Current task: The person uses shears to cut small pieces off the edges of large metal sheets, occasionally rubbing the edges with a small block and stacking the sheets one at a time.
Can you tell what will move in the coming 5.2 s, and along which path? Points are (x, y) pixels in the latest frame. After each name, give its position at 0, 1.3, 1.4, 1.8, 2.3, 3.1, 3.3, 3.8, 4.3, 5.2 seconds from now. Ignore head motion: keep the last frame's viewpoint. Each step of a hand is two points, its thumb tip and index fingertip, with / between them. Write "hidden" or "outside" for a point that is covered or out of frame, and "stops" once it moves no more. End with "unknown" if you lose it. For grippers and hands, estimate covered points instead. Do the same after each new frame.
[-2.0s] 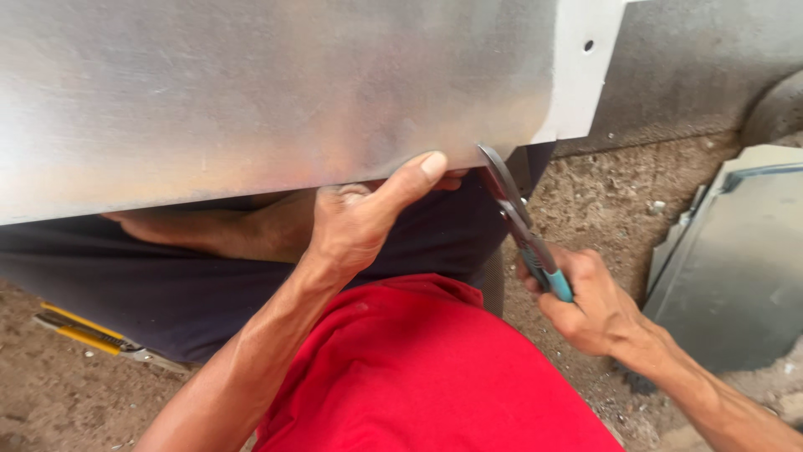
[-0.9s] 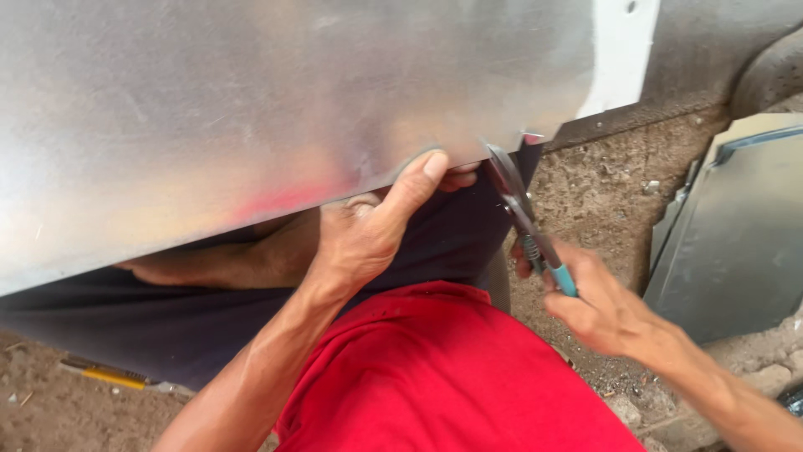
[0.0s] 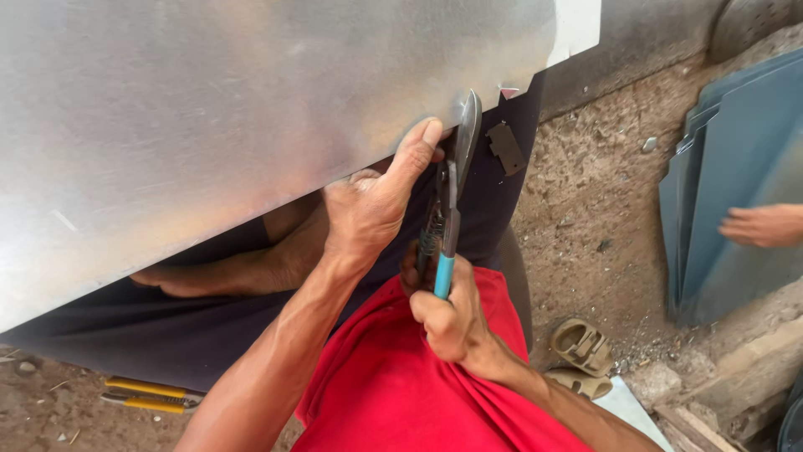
large notched metal sheet: (251, 113) (229, 83) (230, 83) (198, 72) (191, 74) (211, 82) (242, 59) (184, 115) (188, 74) (107, 106)
teal-handled metal shears: (452, 191) (483, 208) (485, 202) (558, 212) (480, 198) (442, 164) (465, 155) (419, 153) (485, 175) (440, 183)
left hand: (428, 140)/(426, 123) (518, 115)/(487, 108) (507, 123)/(474, 99) (132, 218)/(147, 190) (103, 213)/(127, 229) (254, 146)/(289, 132) (287, 135)/(305, 121) (385, 107)/(389, 92) (417, 57)/(429, 72) (343, 267)/(328, 208)
right hand: (420, 296)/(417, 277) (488, 278)/(481, 269) (489, 278)/(482, 268) (492, 274)/(486, 259) (503, 288)/(491, 282) (504, 239)/(489, 221) (520, 235)/(510, 221) (383, 274)/(377, 265) (495, 250)/(496, 226) (467, 251)/(466, 239)

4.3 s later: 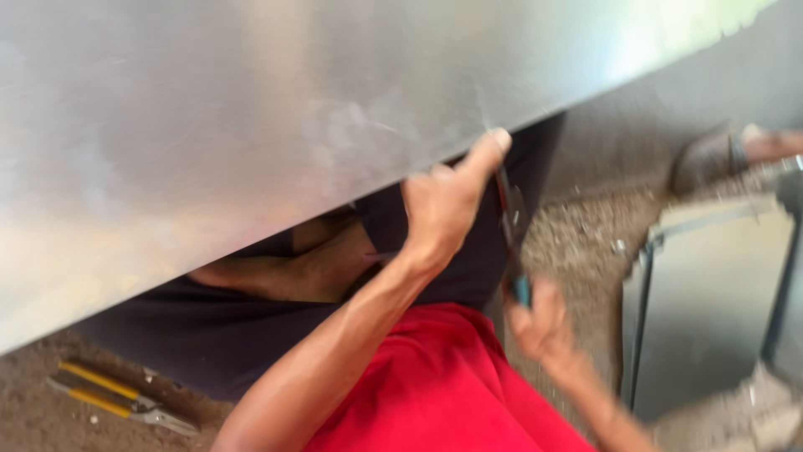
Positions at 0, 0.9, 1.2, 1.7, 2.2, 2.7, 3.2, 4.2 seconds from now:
large notched metal sheet: (289, 107) (254, 133) (257, 130) (173, 125) (110, 171) (7, 241) (21, 233) (189, 190)
teal-handled metal shears: (512, 232) (471, 234) (475, 220) (478, 218) (388, 252) (219, 280) (267, 256) (419, 202)
left hand: (503, 138)/(499, 146) (443, 300)/(419, 247) (346, 305)/(369, 276) outside (160, 237)/(182, 222) (12, 324)/(27, 306) (7, 319)/(35, 296) (381, 191)/(377, 173)
right hand: (514, 299)/(515, 278) (489, 297)/(487, 286) (488, 286)/(488, 275) (492, 288)/(491, 274) (426, 301)/(414, 293) (308, 334)/(285, 300) (346, 284)/(349, 282) (405, 306)/(405, 298)

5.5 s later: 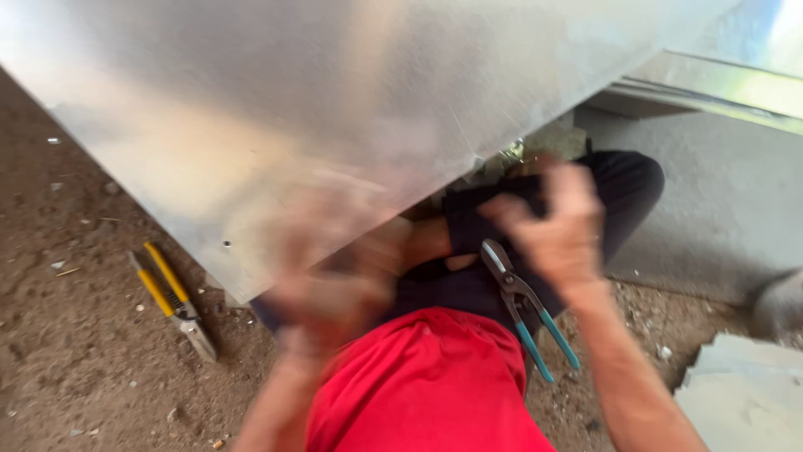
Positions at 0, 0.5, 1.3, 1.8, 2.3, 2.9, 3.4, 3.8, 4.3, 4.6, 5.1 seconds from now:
large notched metal sheet: (314, 107) (347, 110) (373, 47) (409, 93) (405, 86) (411, 105) (411, 108) (421, 86) (488, 78) (489, 85) (487, 93)
small flat dark metal block: (581, 264) (581, 264) (581, 264) (589, 157) (590, 152) (591, 146) (593, 156) (627, 274) (634, 236) (548, 205) (593, 260)
left hand: (393, 250)/(329, 198) (157, 225)/(168, 225) (386, 195)/(377, 186) (487, 209)/(490, 219) (487, 211)/(489, 214) (485, 214)/(489, 231) (485, 222)/(487, 225) (547, 225)/(545, 225) (522, 174)/(599, 165) (525, 193)/(602, 164) (539, 268)/(535, 250)
right hand: (498, 203)/(526, 172) (557, 117)/(567, 136) (621, 247)/(632, 242) (609, 162)/(618, 151) (612, 191)/(595, 176) (606, 151)/(611, 143) (623, 167)/(606, 170) (604, 269)/(627, 268) (650, 246)/(663, 239) (580, 229)/(591, 221) (545, 380)/(564, 349)

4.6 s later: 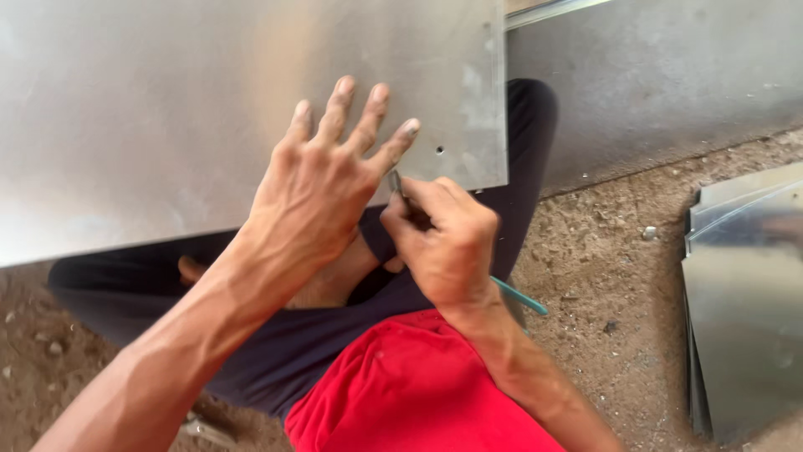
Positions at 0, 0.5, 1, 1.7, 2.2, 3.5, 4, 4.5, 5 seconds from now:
large notched metal sheet: (238, 107) (245, 115) (245, 115) (253, 130) (290, 135) (110, 226) (106, 231) (72, 237) (46, 230)
teal-handled metal shears: (512, 293) (467, 277) (473, 293) (467, 253) (471, 240) (358, 265) (352, 259) (320, 275) (269, 298)
small flat dark metal block: (395, 183) (492, 193) stops
small rectangular metal offcut: hidden hidden hidden hidden hidden hidden (182, 301) (175, 321) (178, 336)
left hand: (358, 187)/(410, 121) (413, 254)/(407, 234) (384, 207)/(422, 201) (399, 168)/(410, 165) (413, 187)/(424, 177) (198, 311)/(217, 307) (190, 316)/(214, 307) (178, 334)/(201, 332) (180, 353)/(204, 345)
right hand: (424, 200)/(431, 186) (515, 330)/(524, 290) (486, 324)/(479, 330) (462, 343)/(442, 305) (457, 339)/(433, 272) (420, 325)/(379, 286) (397, 315)/(381, 293) (351, 325)/(350, 317) (300, 347)/(294, 328)

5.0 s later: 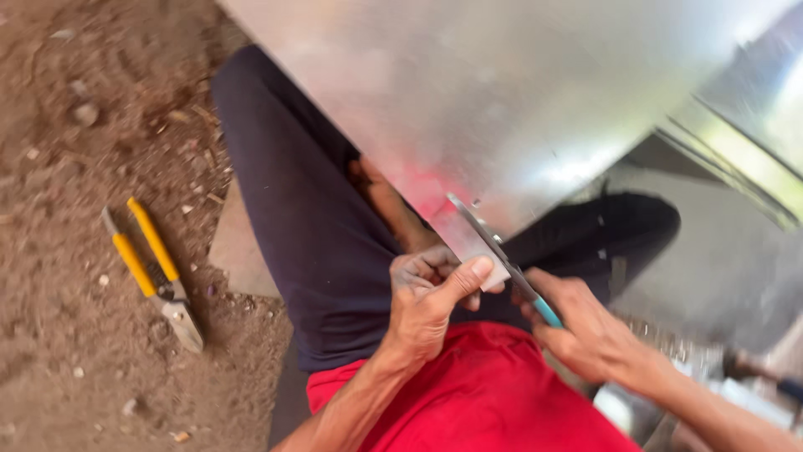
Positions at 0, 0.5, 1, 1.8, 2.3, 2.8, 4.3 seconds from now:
large notched metal sheet: (489, 88) (499, 66) (486, 84) (433, 96) (561, 98) (677, 145) (500, 87)
teal-handled metal shears: (502, 257) (545, 293) (552, 246) (503, 197) (602, 257) (667, 268) (554, 237)
small rectangular metal offcut: (467, 245) (375, 246) hidden hidden hidden hidden hidden
left hand: (483, 264)/(489, 268) (408, 200)/(397, 192) (440, 207)/(438, 226) (384, 223)/(385, 198) (563, 209)/(547, 202) (684, 219)/(676, 213) (468, 204)/(446, 180)
right hand: (535, 316)/(521, 296) (557, 336)/(552, 326) (575, 288)/(554, 276) (558, 235)/(537, 221) (586, 323)/(553, 286) (627, 326)/(605, 272) (575, 283)/(554, 270)

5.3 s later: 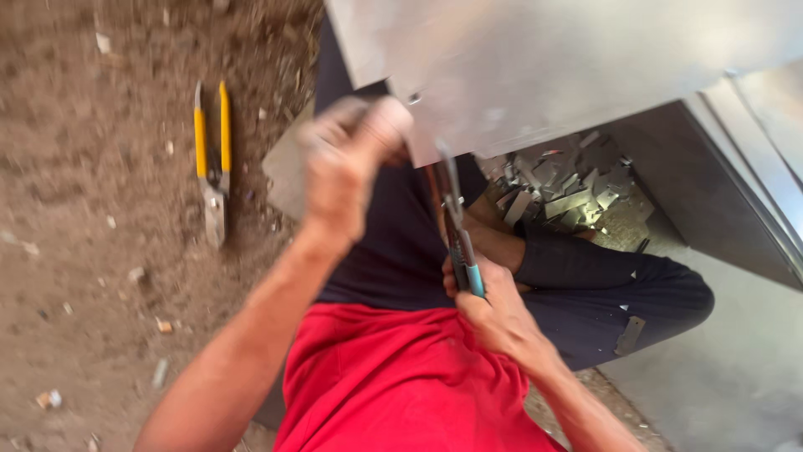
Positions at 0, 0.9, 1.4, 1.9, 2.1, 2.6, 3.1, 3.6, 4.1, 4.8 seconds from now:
large notched metal sheet: (527, 63) outside outside (735, 123) outside outside outside (787, 256) outside outside
teal-handled metal shears: (457, 223) (454, 306) stops
large scratched shiny metal sheet: (772, 119) (772, 119) (772, 119) (772, 119) (772, 119) (772, 119) (772, 119) outside outside (792, 166)
left hand: (394, 115)/(399, 113) outside outside unknown
right hand: (467, 296)/(453, 277) (679, 310)/(662, 295) (750, 358)/(738, 357) (712, 343)/(696, 339) (734, 362)/(728, 356) (705, 354)/(692, 347) (745, 286)/(738, 284) (675, 262)/(668, 263) outside (693, 366)/(691, 369)

